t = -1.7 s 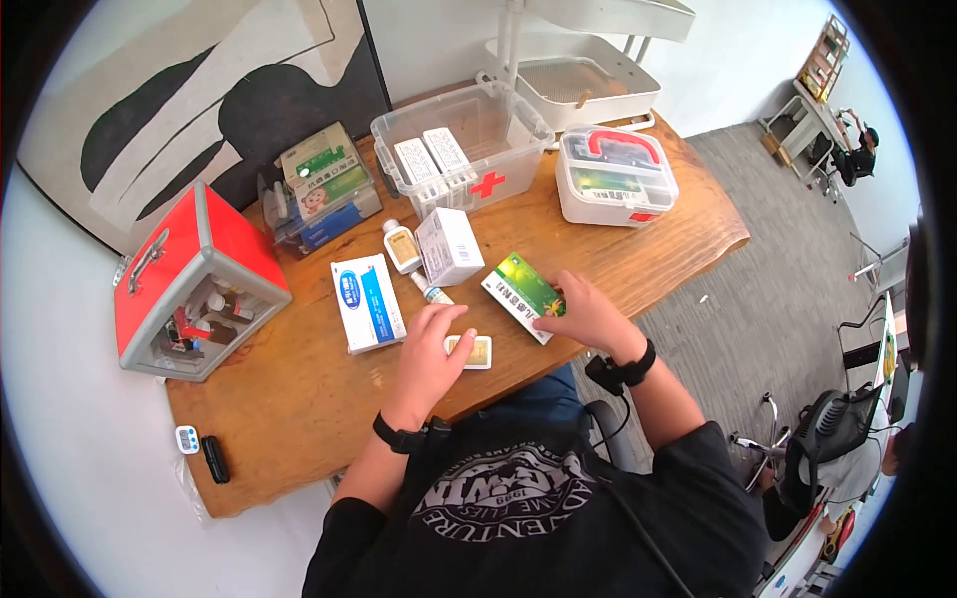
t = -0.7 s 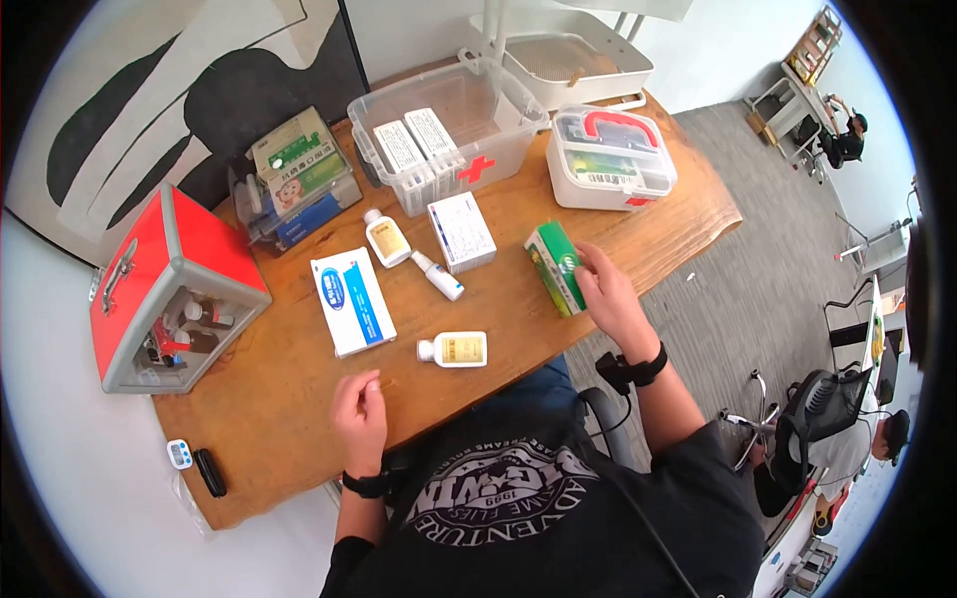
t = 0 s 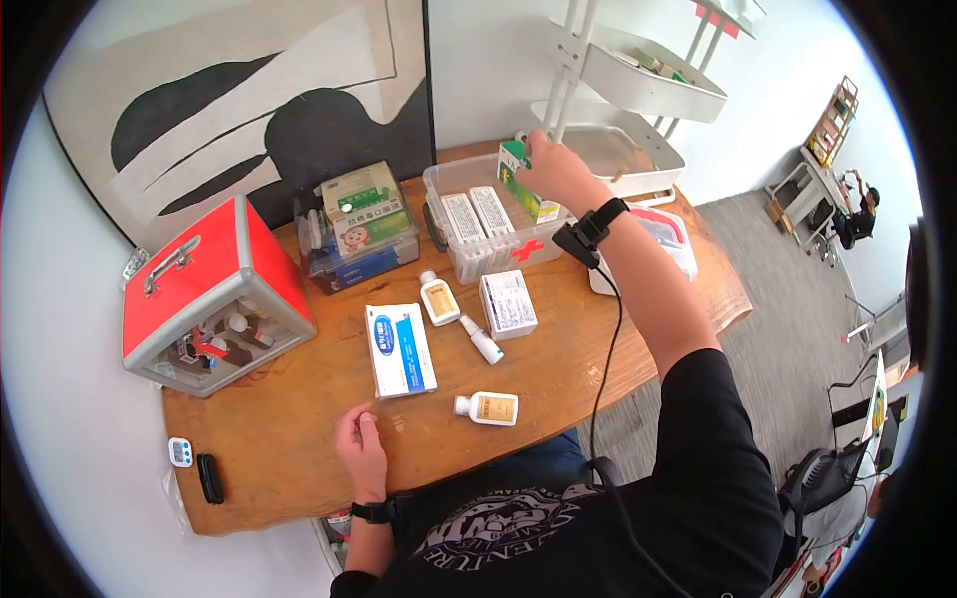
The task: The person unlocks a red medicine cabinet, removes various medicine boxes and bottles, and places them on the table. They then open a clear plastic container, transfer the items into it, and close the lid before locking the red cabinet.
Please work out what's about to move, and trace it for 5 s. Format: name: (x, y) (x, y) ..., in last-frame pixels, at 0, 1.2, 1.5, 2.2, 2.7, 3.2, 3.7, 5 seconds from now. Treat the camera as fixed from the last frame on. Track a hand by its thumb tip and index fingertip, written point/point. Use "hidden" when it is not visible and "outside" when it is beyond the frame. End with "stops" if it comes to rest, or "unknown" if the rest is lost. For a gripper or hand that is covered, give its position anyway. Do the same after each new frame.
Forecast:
green and white granule box: (525, 179) (511, 211) stops
white box with dark blue label: (508, 303) (537, 305) (543, 301) (522, 189) (532, 206) stops
white and light blue flat box: (401, 350) (401, 350) (401, 350) (401, 350) (401, 350) (404, 348) (437, 345) (535, 168)
small white spray bottle: (481, 339) (481, 339) (481, 339) (481, 339) (481, 339) (549, 326) (585, 307) (585, 307)
left hand: (365, 416)/(369, 407) (373, 415)/(376, 406) (373, 413)/(377, 406) (369, 414)/(372, 405) (370, 412)/(366, 398) (389, 378)/(369, 368) (406, 392)/(407, 373) (374, 378)/(373, 367)
right hand: (523, 172)/(535, 150) (548, 297)/(546, 288) (544, 313)/(559, 273) (518, 198)/(535, 178) (533, 271)/(541, 261) (546, 345)/(544, 323) (499, 386)/(499, 330) (553, 180)/(549, 164)

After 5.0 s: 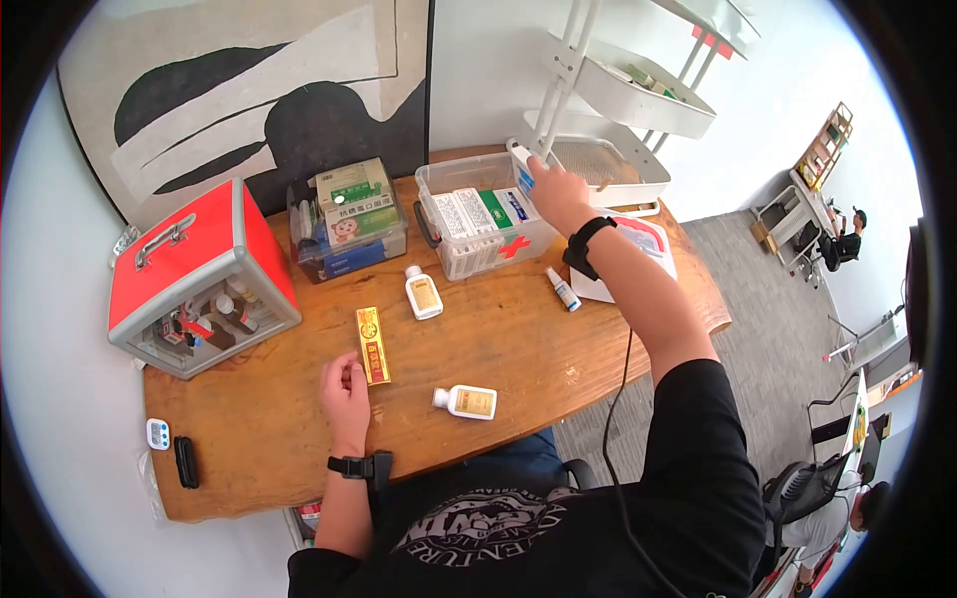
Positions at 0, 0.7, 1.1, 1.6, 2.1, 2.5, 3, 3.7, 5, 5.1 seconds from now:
white and light blue flat box: (523, 172) (525, 176) (539, 193) (532, 198) (542, 199) stops
small white spray bottle: (564, 290) (564, 290) (564, 290) (564, 290) (564, 290) (564, 290) (564, 290) (565, 277) (532, 196) (532, 196)
white bottle with yellow label: (467, 401) (467, 401) (467, 401) (467, 401) (467, 401) (508, 349) (553, 171) hidden hidden hidden
left hand: (356, 366)/(356, 355) (354, 366)/(354, 360) (356, 366)/(358, 359) (356, 365)/(357, 359) (385, 364)/(356, 338) (359, 363)/(341, 339) (374, 363)/(349, 337) stops
right hand: (540, 184)/(537, 168) (534, 188)/(532, 173) (553, 200)/(553, 186) (551, 206)/(549, 205) (474, 384)/(462, 355) (511, 374)/(511, 330) (543, 191)/(564, 149) (553, 296)/(558, 291) (441, 296)/(443, 276) (423, 319)/(428, 296)

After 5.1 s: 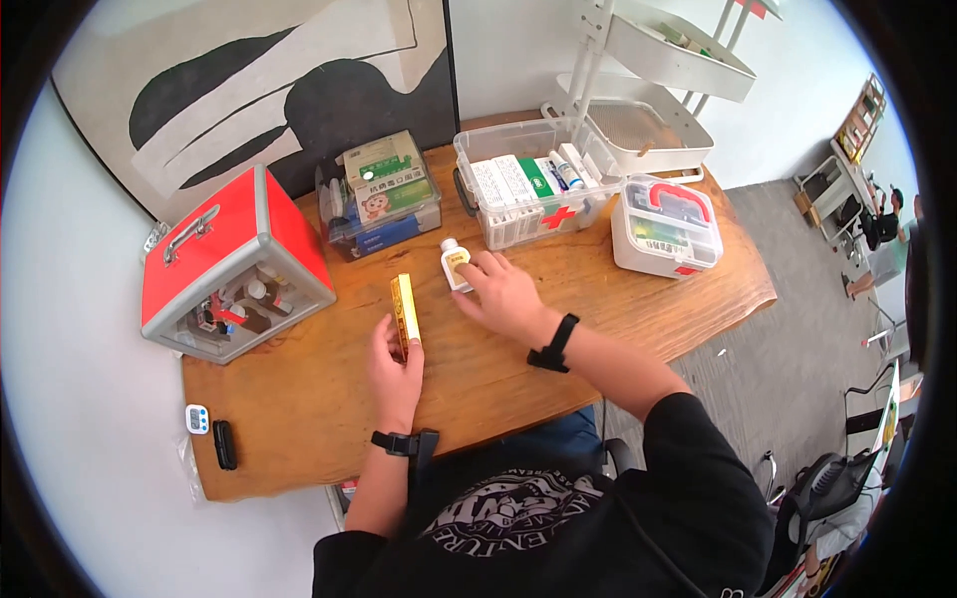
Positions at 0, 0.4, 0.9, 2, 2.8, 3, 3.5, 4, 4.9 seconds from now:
white bottle with yellow label: (458, 266) (450, 287) (547, 166) (528, 142) stops
narrow yellow ointment box: (405, 314) (403, 317) (401, 313) (501, 143) (495, 150) stops
white first aid case with red handle: (665, 227) (665, 227) (665, 227) (665, 227) (657, 238) (602, 263) (471, 313) (473, 315) (476, 327)
green and white granule box: (659, 236) (659, 236) (659, 236) (659, 236) (652, 248) (601, 281) (471, 334) (468, 343) (462, 339)
left hand: (414, 342)/(389, 318) (413, 343)/(388, 319) (407, 340)/(384, 318) (526, 173)/(519, 169) (548, 258)/(539, 206) (520, 295)/(501, 244) (393, 324)/(387, 302) (441, 383)/(393, 331) (341, 218)/(388, 225)
right hand: (459, 295)/(463, 271) (462, 310)/(473, 284) (537, 196)/(548, 182) (595, 274)/(583, 275) (683, 225)/(702, 203) (633, 257)/(651, 216) (524, 343)/(540, 261) (522, 355)/(544, 280) (520, 316)/(530, 258)

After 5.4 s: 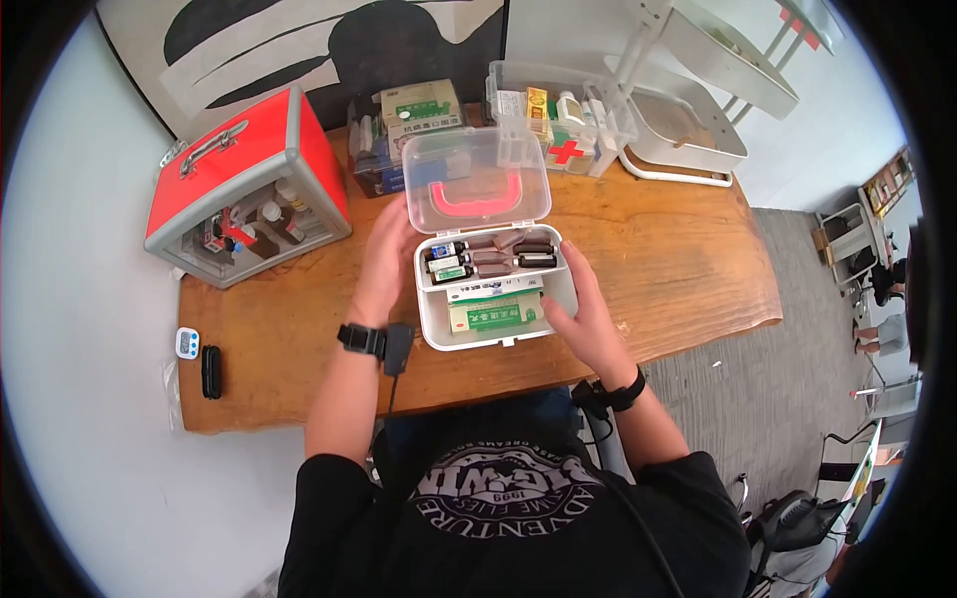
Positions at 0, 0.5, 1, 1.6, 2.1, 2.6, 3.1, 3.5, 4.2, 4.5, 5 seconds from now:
white tray of vials: (492, 256) (474, 265) (473, 265) (471, 263) (543, 222) (637, 237) (630, 236) (639, 239) stops
green and white granule box: (493, 287) (493, 287) (493, 287) (493, 287) (493, 287) (493, 287) (493, 287) (481, 273) (581, 251) (645, 262) (627, 264)
left hand: (404, 204)/(418, 188) (416, 284)/(422, 253) stops
right hand: (546, 302)/(565, 246) (504, 298)/(489, 228) (494, 293)/(469, 238) (497, 276)/(455, 241) (576, 235)/(539, 196) (629, 256)/(642, 215) (625, 252)/(636, 214) (527, 309)/(517, 266) (607, 303)/(620, 239) (642, 304)/(681, 276) (578, 300)/(588, 239)

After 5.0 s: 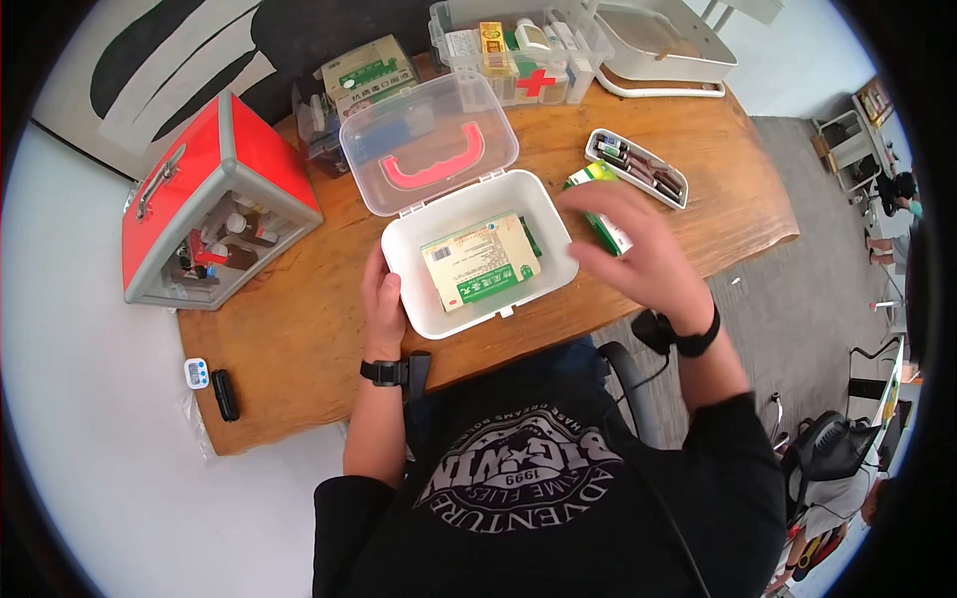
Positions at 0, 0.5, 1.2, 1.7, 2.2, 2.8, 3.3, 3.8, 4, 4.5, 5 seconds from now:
cream and green pill box: (481, 262) (470, 269) (477, 266) (421, 252) (429, 278) (446, 334) (436, 307) (491, 260) (502, 265) (493, 302) (475, 308)
left hand: (395, 271)/(398, 230) (390, 266)/(399, 237) (391, 265)/(399, 236) (400, 295)/(352, 243) (380, 312)/(414, 252) (417, 340)/(422, 281) (402, 349)/(402, 278) (412, 300)/(424, 255) (421, 300)/(437, 261) (450, 312)/(376, 240) (458, 326)/(417, 286)
right hand: (575, 251)/(574, 179) (519, 272)/(473, 230) (518, 265)/(503, 240) (485, 277)/(465, 204) (518, 373)/(508, 297) (512, 429)/(510, 327) (499, 402)/(487, 317) (534, 276)/(524, 232) (548, 258)/(543, 226) (537, 327)/(537, 299) (525, 327)/(512, 282)

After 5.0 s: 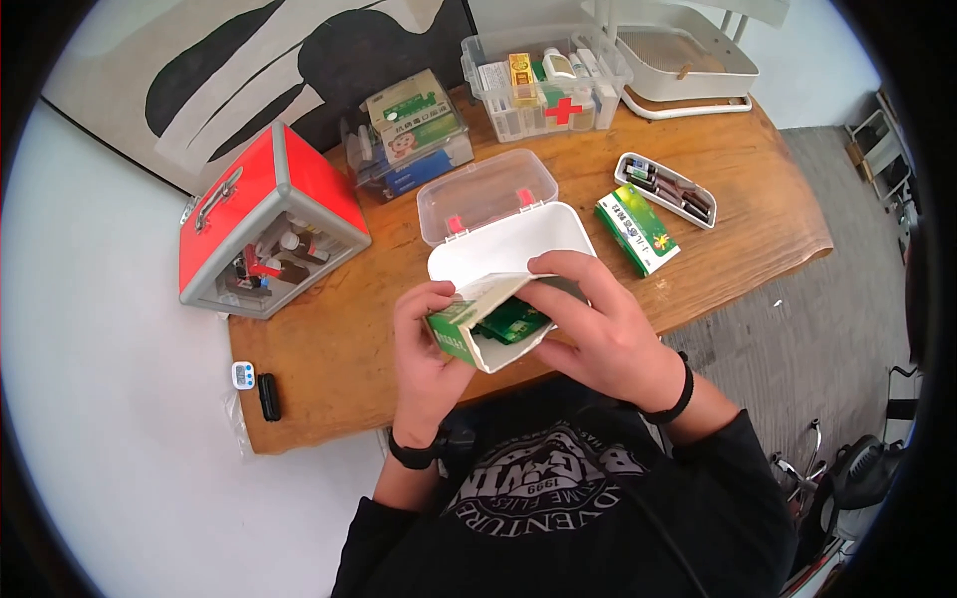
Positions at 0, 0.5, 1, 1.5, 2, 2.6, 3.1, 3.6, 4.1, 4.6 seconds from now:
white first aid case with red handle: (511, 260) (511, 260) (511, 260) (511, 260) (511, 260) (517, 280) stops
cream and green pill box: (496, 320) (483, 326) (450, 317) (520, 319) (490, 266) (486, 261) (484, 259) (496, 260) (517, 276) (532, 289)
left hand: (485, 338)/(447, 299) (474, 330)/(433, 300) (443, 326)/(409, 306) (488, 330)/(482, 295) (454, 299)/(418, 255) (453, 303)/(428, 257) (449, 298)/(430, 258) (467, 292)/(459, 263) (489, 308)/(479, 274) (518, 316)/(523, 271)
right hand: (540, 337)/(524, 294) (526, 347)/(510, 314) (533, 359)/(534, 299) (551, 341)/(520, 301) (520, 263)/(489, 243) (517, 258)/(493, 231) (515, 267)/(473, 216) (631, 255)/(654, 215) (632, 267)/(660, 227) (635, 265)/(666, 224)

